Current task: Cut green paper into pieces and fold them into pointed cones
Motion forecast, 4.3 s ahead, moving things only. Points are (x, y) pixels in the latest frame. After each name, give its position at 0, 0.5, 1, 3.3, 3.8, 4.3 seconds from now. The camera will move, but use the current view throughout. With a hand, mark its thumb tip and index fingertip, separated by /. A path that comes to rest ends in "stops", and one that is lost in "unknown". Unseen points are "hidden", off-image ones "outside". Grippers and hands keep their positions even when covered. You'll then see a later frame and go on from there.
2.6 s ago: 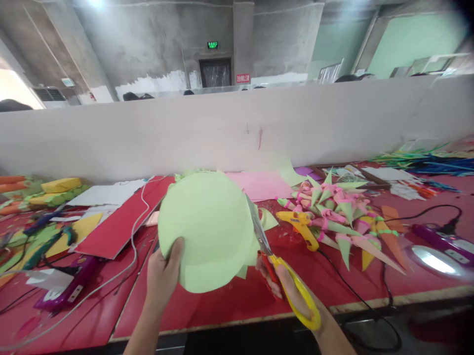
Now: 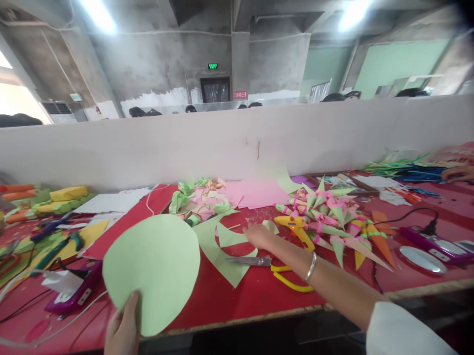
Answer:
green paper circle: (152, 272) (158, 260) (164, 260) (200, 233) (200, 233) (206, 252)
green paper offcut: (226, 248) (223, 251) (219, 234) (218, 248) (225, 245) (191, 182)
left hand: (138, 293)/(141, 288) (145, 277)/(147, 274) (152, 276)/(154, 272) unknown
right hand: (244, 237)/(243, 231) (238, 239)/(231, 242) (213, 216)/(215, 222) (213, 257)/(215, 236) (226, 243)/(219, 252) (209, 295)/(208, 257)

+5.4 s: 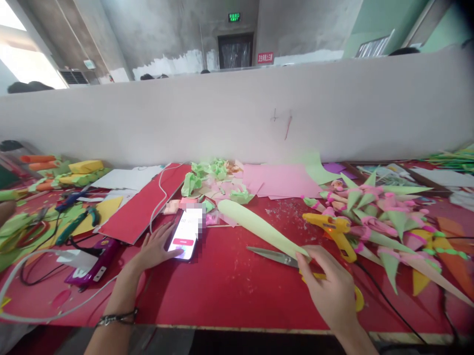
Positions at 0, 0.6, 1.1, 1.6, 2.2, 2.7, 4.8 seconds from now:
green paper circle: (259, 227) (246, 277) (244, 303) (247, 296) (262, 286) (261, 278) (263, 267)
yellow and red scissors: (298, 263) (302, 264) (286, 263) (267, 196) (259, 199) stops
left hand: (181, 245)/(174, 222) (226, 293)/(242, 285) (221, 331)/(232, 315) (218, 325)/(248, 323) (236, 317)/(255, 308) (236, 291)/(240, 289) (244, 334)/(255, 292)
right hand: (302, 255)/(299, 255) (299, 275)/(285, 253) (282, 259)/(280, 259) (261, 186)/(262, 188) (261, 216)/(256, 203) (294, 307)/(279, 282) unknown

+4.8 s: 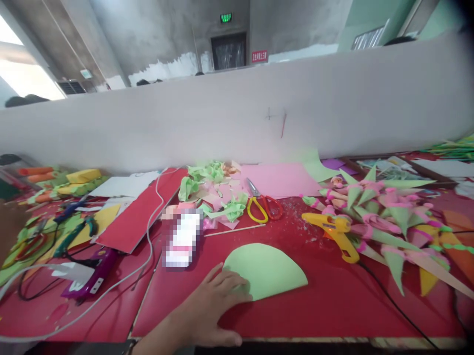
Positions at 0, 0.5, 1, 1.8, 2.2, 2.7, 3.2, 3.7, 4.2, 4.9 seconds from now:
green paper circle: (263, 272) (257, 277) (257, 277) (257, 277) (257, 277) (257, 266) (260, 269) (259, 272) (253, 269) (258, 297)
crumpled green paper scrap: (235, 209) (237, 200) (224, 166) (213, 168) (208, 169) stops
left hand: (244, 346)/(256, 300) (244, 210)/(236, 185) (227, 175)/(222, 160) unknown

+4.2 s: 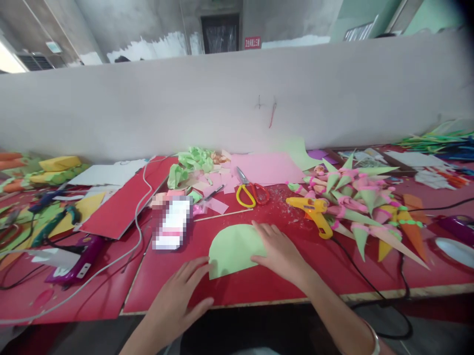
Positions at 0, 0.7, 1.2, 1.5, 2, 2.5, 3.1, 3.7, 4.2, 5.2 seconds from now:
green paper circle: (238, 248) (241, 269) (256, 274) (260, 274) (257, 277) (257, 278) (246, 261) (229, 256) (226, 254) (223, 256)
green paper semicircle: hidden hidden hidden hidden hidden hidden hidden (264, 258) (268, 257) (287, 256)
left hand: (206, 295)/(214, 268) (230, 278)/(240, 257) (241, 267)/(241, 247) (240, 245)/(239, 230) (239, 243)/(240, 226) (238, 243)/(240, 227) (244, 262)/(249, 242) (241, 257)/(244, 236) (244, 255)/(245, 235) (205, 217)/(196, 202)
right hand: (254, 256)/(251, 223) (261, 238)/(261, 245) (268, 228)/(265, 235) (271, 238)/(270, 240) (275, 251)/(268, 253) (279, 252)/(271, 255) (277, 239)/(272, 237) (280, 253)/(271, 250) (285, 255)/(275, 256) (303, 261)/(295, 261)

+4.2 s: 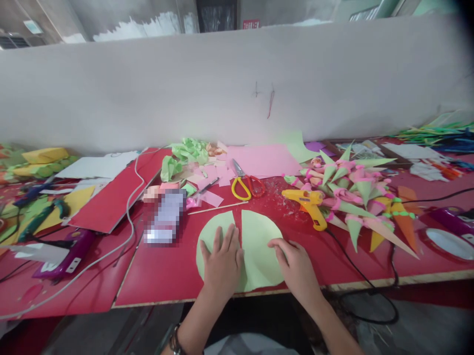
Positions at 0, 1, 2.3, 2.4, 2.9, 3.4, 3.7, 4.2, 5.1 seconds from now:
green paper semicircle: (262, 249) (282, 248) (267, 232) stops
left hand: (238, 248)/(239, 228) (199, 211)/(189, 195) (215, 281)/(229, 266) (214, 278)/(219, 256) (208, 254)/(207, 237) (206, 251)/(210, 240) (205, 251)/(211, 242) (203, 252)/(210, 240) (203, 268)/(221, 265)
right hand: (279, 247)/(269, 248) (297, 253)/(289, 253) (235, 276)/(227, 272) (236, 262)/(235, 274) (233, 241)/(240, 241) (237, 243)/(235, 242) (237, 241)/(235, 243) (238, 241)/(236, 243) (234, 268)/(221, 261)

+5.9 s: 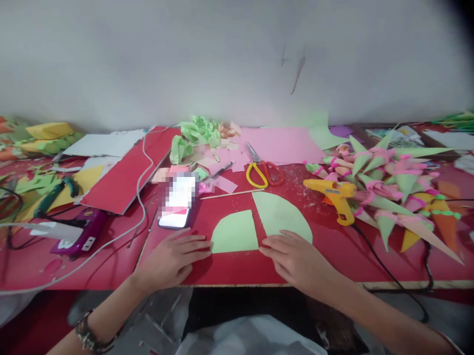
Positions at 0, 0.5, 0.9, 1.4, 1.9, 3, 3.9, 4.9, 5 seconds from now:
green paper semicircle: (283, 219) (283, 233) (287, 249) (277, 237) (277, 230) (275, 229) (281, 228) stops
left hand: (186, 260)/(212, 254) (237, 263)/(242, 241) (258, 266)/(263, 236) (265, 266)/(267, 236) (289, 294)/(288, 249) unknown
right hand: (274, 256)/(259, 253) (295, 281)/(278, 241) (326, 277)/(292, 265) (280, 237)/(280, 237) (282, 221)/(284, 226) (281, 216)/(285, 219) (286, 270)/(273, 251) (298, 244)/(296, 214) (291, 243)/(289, 211)

